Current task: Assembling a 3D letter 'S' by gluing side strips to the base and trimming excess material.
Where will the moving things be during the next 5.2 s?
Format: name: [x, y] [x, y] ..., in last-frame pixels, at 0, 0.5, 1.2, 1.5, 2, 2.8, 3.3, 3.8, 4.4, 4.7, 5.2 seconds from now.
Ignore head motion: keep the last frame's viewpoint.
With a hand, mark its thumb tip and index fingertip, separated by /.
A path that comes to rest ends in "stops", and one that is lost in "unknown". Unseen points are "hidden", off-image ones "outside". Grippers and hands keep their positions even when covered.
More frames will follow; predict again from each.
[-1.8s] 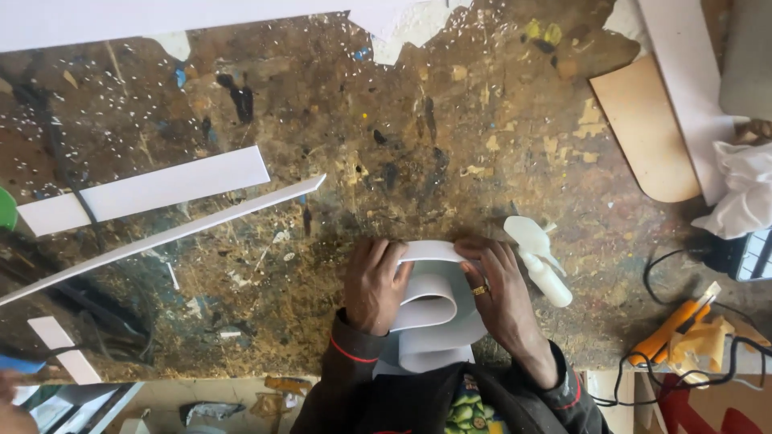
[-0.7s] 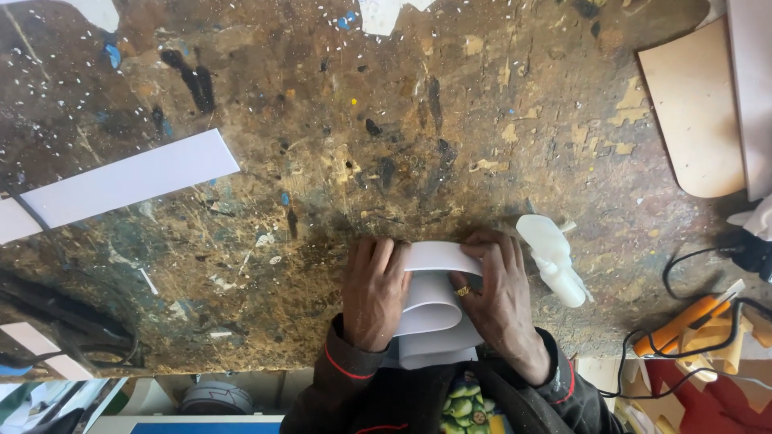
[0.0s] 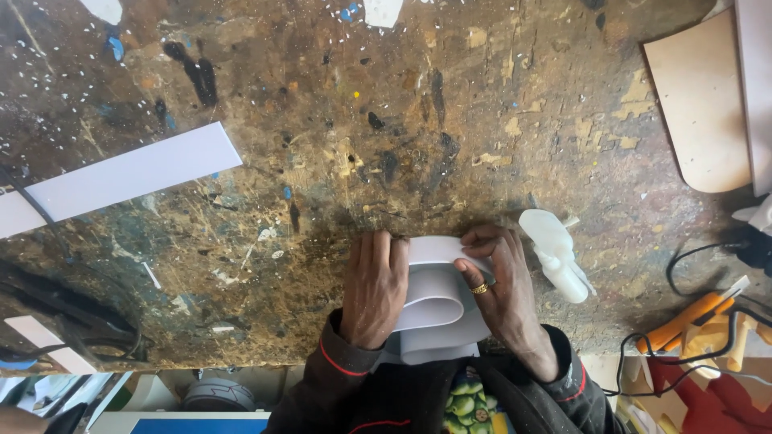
white 3D letter S: [434, 300] [433, 305] [432, 343] [433, 345] [432, 336] [426, 338] [425, 342] [428, 339] [434, 351] outside outside
small rounded glue bottle with thin nozzle: [544, 228] [544, 228] [544, 228] [544, 228] [544, 228] [481, 305] [469, 304] [486, 303] [570, 299] [602, 224] [604, 216]
left hand: [404, 245]/[398, 254] [405, 250]/[400, 254] [394, 277]/[405, 265] [395, 274]/[404, 262] [392, 272]/[399, 264] [392, 272]/[401, 261] [391, 275]/[402, 264] [391, 272]/[401, 263] [390, 284]/[402, 275] [409, 410]/[434, 386] [414, 429]/[436, 418]
right hand: [458, 261]/[469, 254] [456, 262]/[466, 255] [458, 267]/[471, 260] [459, 274]/[471, 262] [549, 283]/[627, 263] [469, 339]/[492, 318] [454, 334]/[480, 319] [475, 331]/[500, 322] [558, 337]/[600, 320] [596, 255]/[652, 239] outside/[568, 394]

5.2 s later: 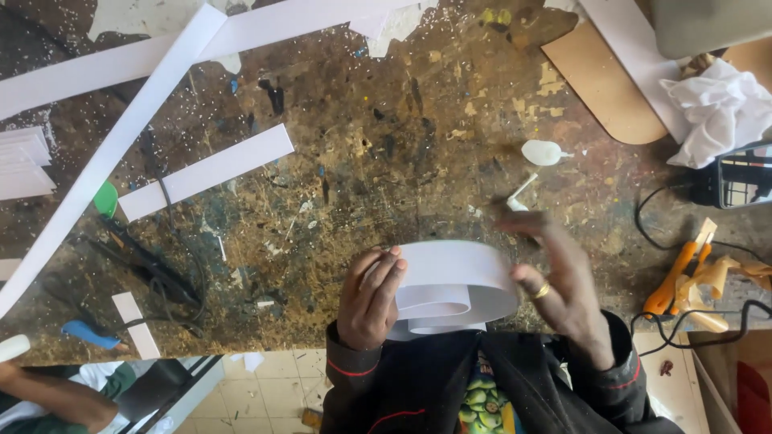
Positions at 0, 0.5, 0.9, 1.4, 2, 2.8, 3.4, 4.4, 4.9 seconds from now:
white 3D letter S: [446, 287] [423, 265] [436, 273] [443, 273] [439, 267] [428, 273] [428, 269] [439, 259] [438, 261]
orange utility knife: [678, 271] [678, 271] [678, 271] [663, 265] [480, 278] [406, 260] [406, 245] [407, 235] [407, 236]
left hand: [392, 276]/[407, 262] [371, 208]/[375, 194] [384, 217]/[385, 210] [384, 219]/[388, 211] [385, 210]/[386, 206] [388, 215]/[388, 211] [384, 216]/[387, 215] [381, 220]/[386, 214] [378, 220]/[383, 215]
right hand: [516, 272]/[497, 226] [561, 267]/[585, 253] [659, 298]/[703, 282] [643, 285]/[675, 266] [472, 302]/[474, 265] [412, 281]/[405, 242] [414, 267]/[406, 230] [420, 266]/[410, 229] [420, 264]/[410, 231]

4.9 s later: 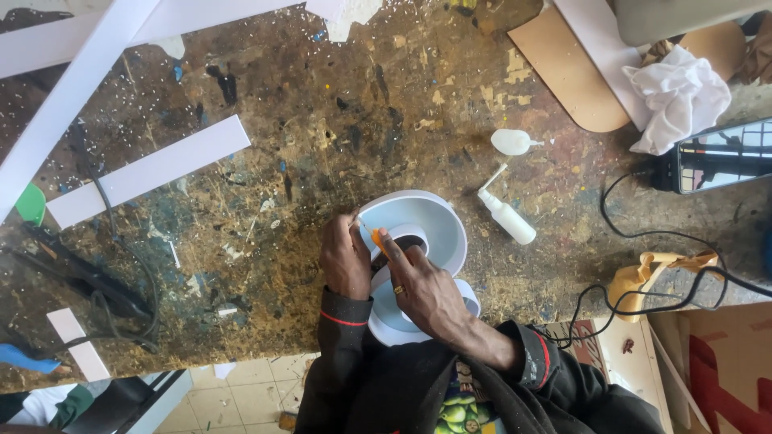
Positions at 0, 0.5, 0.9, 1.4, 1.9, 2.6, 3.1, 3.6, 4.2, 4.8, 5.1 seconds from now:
white 3D letter S: [413, 263] [412, 264] [411, 265] [412, 265] [412, 265] [411, 265] [412, 264] [413, 264] [406, 272] [367, 271] [353, 286]
orange utility knife: [379, 240] [377, 239] [376, 240] [376, 239] [377, 240] [377, 240] [376, 237] [376, 237] [395, 247] [502, 289] [471, 281]
left hand: [349, 223]/[354, 217] [353, 220]/[354, 217] [354, 219]/[354, 215] [356, 222]/[355, 217] [355, 222]/[355, 216] [354, 221]/[354, 213] [354, 220]/[355, 215] [354, 220]/[355, 216] [354, 221]/[353, 216] [373, 197]/[380, 191] [409, 237]/[411, 241]
right hand: [394, 268]/[383, 234] [395, 269]/[381, 232] [395, 269]/[379, 231] [393, 269]/[379, 230] [393, 270]/[381, 232] [393, 270]/[380, 232] [397, 268]/[378, 229] [394, 267]/[378, 227] [396, 268]/[390, 229] [492, 292]/[488, 277] [472, 296]/[451, 272]

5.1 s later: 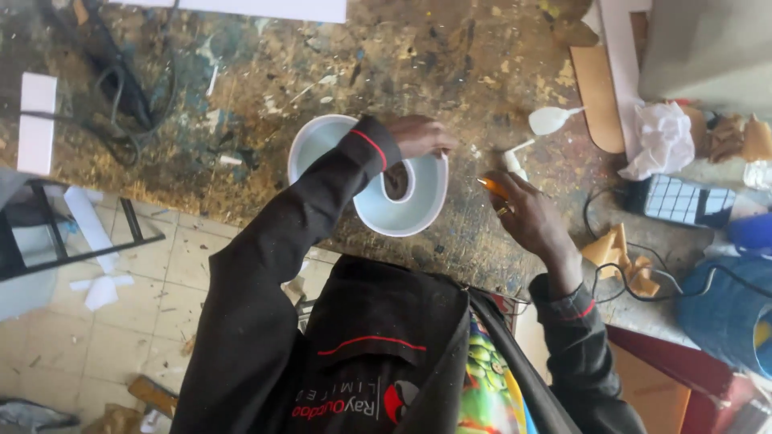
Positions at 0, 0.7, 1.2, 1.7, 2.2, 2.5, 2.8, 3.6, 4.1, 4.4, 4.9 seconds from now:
orange utility knife: [495, 188] [473, 149] [472, 146] [466, 147] [471, 149] [476, 148] [482, 146] [474, 149] stops
right hand: [491, 201]/[481, 175] [479, 154]/[463, 146] [485, 149]/[459, 144] [470, 147]/[456, 149] [480, 151]/[461, 148] [485, 150]/[466, 147] [480, 149]/[470, 144] [480, 151]/[462, 147] stops

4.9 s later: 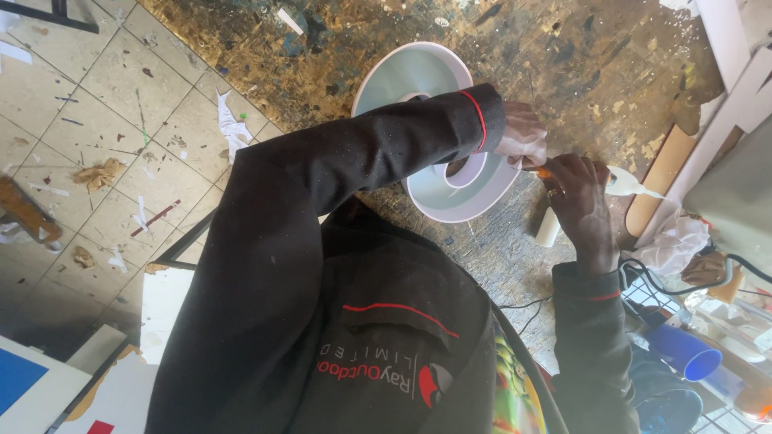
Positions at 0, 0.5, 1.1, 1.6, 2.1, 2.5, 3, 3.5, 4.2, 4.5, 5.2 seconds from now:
orange utility knife: [544, 172] [542, 172] [540, 173] [538, 171] [536, 173] [541, 168] [579, 166] [577, 129] stops
left hand: [521, 167]/[512, 164] [522, 168]/[514, 162] [520, 168]/[514, 164] [519, 168]/[514, 165] [519, 168]/[514, 164] [514, 171]/[514, 166] [505, 144]/[535, 149] [499, 148]/[522, 121] [496, 139]/[508, 142] stops
right hand: [548, 181]/[537, 164] [550, 180]/[536, 165] [548, 180]/[536, 166] [542, 177]/[531, 165] [540, 179]/[531, 163] [542, 177]/[530, 160] [580, 167]/[583, 148] [520, 172]/[523, 172] [507, 180]/[513, 168] [510, 187]/[512, 170] [511, 185]/[507, 175]

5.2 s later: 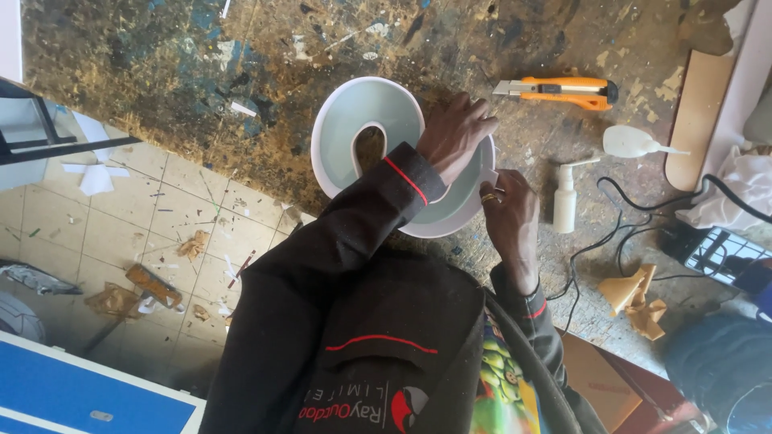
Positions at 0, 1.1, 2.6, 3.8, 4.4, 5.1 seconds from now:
white 3D letter S: [402, 157] [404, 157] [429, 144] [451, 145] [470, 145] [469, 149]
left hand: [471, 133]/[482, 137] [477, 129]/[487, 135] [475, 152]/[500, 147] [480, 178]/[491, 168] [504, 199]/[530, 141] [496, 181]/[498, 102]
right hand: [486, 182]/[483, 171] [490, 174]/[481, 180] [495, 171]/[490, 161] [506, 174]/[495, 166] [514, 170]/[500, 168] [510, 181]/[505, 174]

